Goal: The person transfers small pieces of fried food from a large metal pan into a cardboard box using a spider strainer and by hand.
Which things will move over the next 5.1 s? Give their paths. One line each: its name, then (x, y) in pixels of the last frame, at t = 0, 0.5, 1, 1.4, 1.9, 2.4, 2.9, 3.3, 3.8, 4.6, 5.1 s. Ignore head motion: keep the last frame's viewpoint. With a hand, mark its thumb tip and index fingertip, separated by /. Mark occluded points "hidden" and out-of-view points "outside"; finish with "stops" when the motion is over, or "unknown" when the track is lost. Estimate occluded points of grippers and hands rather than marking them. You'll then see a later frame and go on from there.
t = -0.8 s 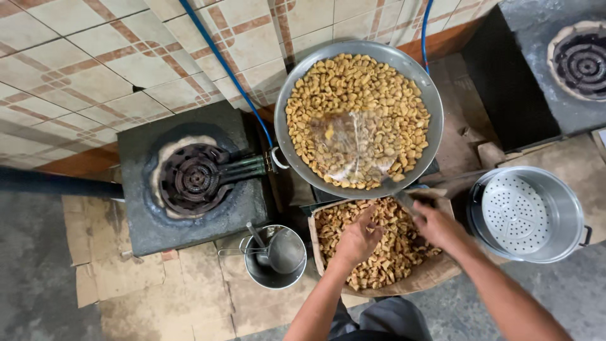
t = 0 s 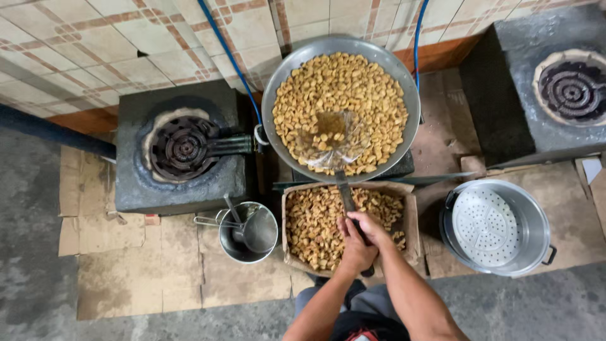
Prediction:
metal spider strainer with long dark handle: (336, 159) (376, 146) (425, 81) (398, 112) (377, 114) (392, 109) (414, 74) (402, 94) (399, 118) (391, 22) (392, 70)
left hand: (376, 246)/(344, 220) (390, 271)/(373, 232) (385, 234)/(379, 218) (401, 192)/(385, 168) (397, 192)/(383, 176) (420, 191)/(407, 179) (438, 157)/(438, 170) (434, 163)/(433, 175) (427, 167)/(423, 172) (452, 129)/(447, 135) (457, 136)/(451, 140)
right hand: (349, 213)/(342, 223) (379, 220)/(384, 215) (437, 166)/(444, 154) (410, 177)/(417, 174) (422, 183)/(422, 183) (439, 160)/(435, 154) (445, 115)/(441, 105) (454, 142)/(445, 134) (472, 161)/(463, 151) (464, 51)/(451, 42) (464, 94)/(450, 81)

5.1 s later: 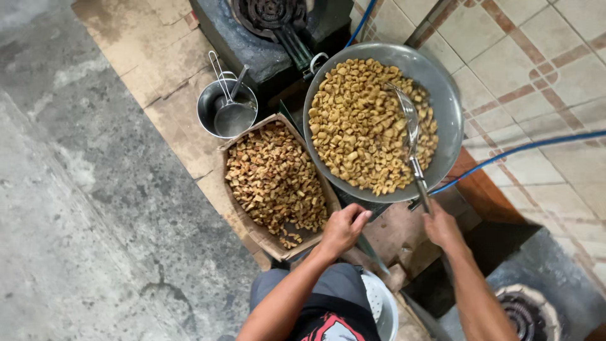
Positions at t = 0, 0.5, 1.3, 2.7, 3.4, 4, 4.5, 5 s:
metal spider strainer with long dark handle: (411, 137) (391, 155) (446, 90) (414, 100) (406, 118) (403, 153) (435, 129) (415, 162)
left hand: (369, 212)/(365, 213) (373, 203)/(369, 203) (406, 193)/(400, 196) (389, 194)/(384, 198) (382, 203)/(378, 205) (386, 213)/(381, 215) (381, 208)/(374, 205) (356, 207)/(354, 199)
right hand: (424, 213)/(430, 195) (415, 235)/(412, 225) (488, 142)/(485, 132) (473, 164)/(466, 151) (489, 158)/(478, 146) (447, 227)/(443, 214) (445, 220)/(455, 205) (381, 217)/(386, 213)

